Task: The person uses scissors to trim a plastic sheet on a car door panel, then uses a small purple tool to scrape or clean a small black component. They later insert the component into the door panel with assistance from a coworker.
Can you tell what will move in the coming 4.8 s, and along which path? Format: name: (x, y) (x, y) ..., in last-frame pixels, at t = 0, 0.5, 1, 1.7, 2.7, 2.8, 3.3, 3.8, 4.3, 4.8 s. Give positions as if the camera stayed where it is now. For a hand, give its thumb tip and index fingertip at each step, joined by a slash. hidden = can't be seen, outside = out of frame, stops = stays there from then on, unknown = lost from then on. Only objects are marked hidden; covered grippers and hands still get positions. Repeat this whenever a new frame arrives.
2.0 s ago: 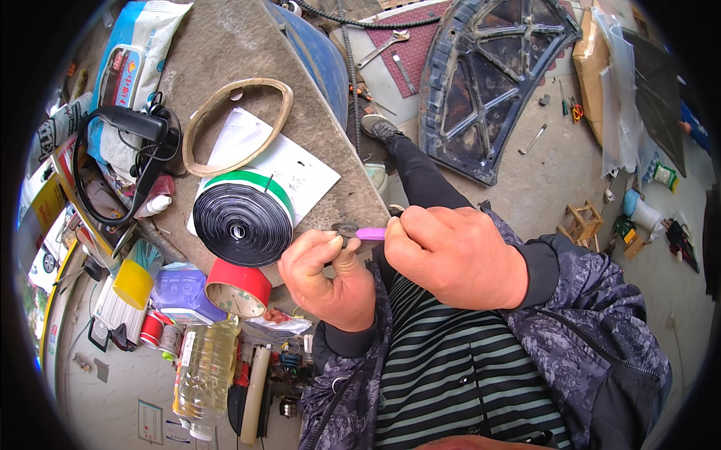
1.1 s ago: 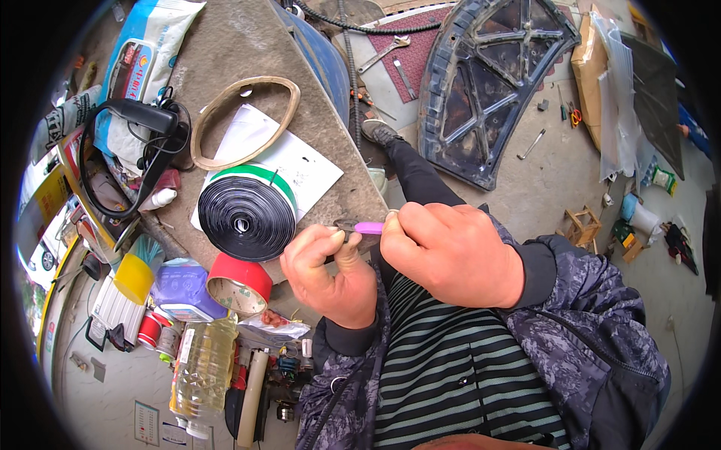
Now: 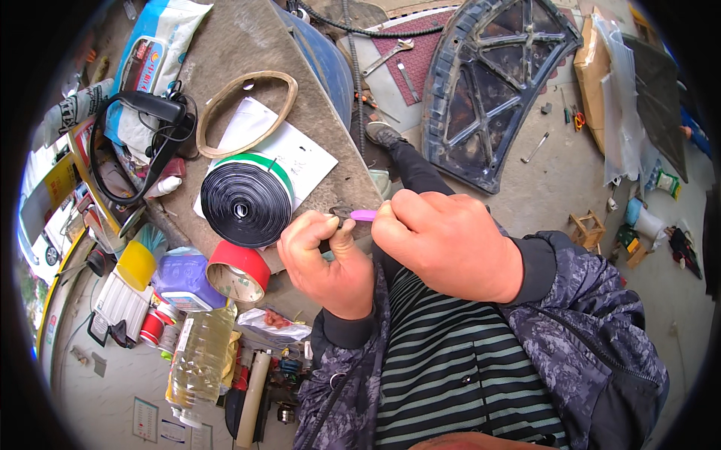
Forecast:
small purple utility knife: (365, 215) (375, 218) (368, 213) (367, 216) (369, 218) (369, 216) (380, 216) (375, 217) (375, 225) (383, 217)
right hand: (402, 240)/(392, 222) (409, 239)/(400, 221) (398, 236)/(395, 227) (399, 240)/(391, 223) (403, 242)/(396, 228) (404, 241)/(396, 226) (400, 232)/(399, 219) (390, 229)/(395, 218) (385, 235)/(391, 242) (394, 229)/(400, 228)

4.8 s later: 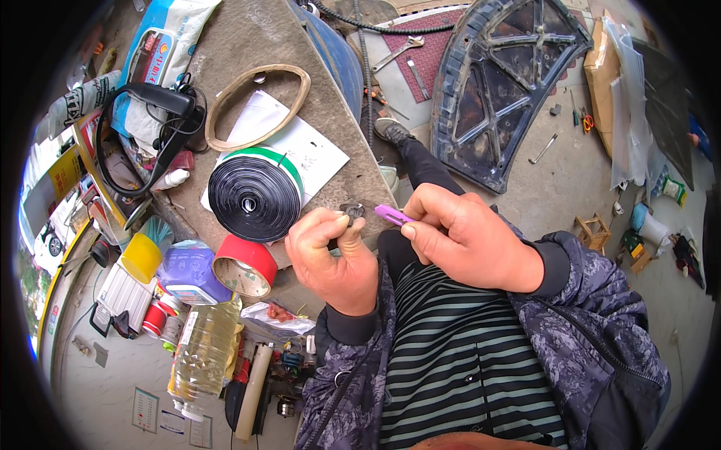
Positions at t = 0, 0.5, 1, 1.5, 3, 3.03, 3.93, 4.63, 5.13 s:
small purple utility knife: (393, 215) (403, 205) (397, 204) (394, 195) (379, 213) (379, 213) (375, 213) stops
right hand: (404, 227)/(410, 226) (418, 220)/(421, 213) (411, 220)/(416, 208) (419, 215)/(418, 201) (414, 230)/(393, 203) (414, 230)/(394, 204) (409, 231)/(394, 206) (409, 238)/(395, 208) (405, 235)/(397, 212)

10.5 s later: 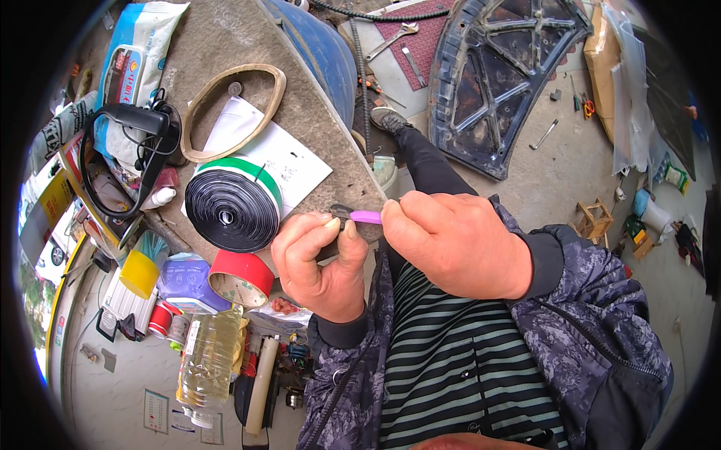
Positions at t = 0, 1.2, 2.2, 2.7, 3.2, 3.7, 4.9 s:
right hand: (407, 242)/(394, 222) (409, 242)/(385, 205) (407, 242)/(395, 221) (403, 238)/(387, 210) (399, 237)/(384, 212) (404, 237)/(388, 212) (401, 237)/(388, 217)

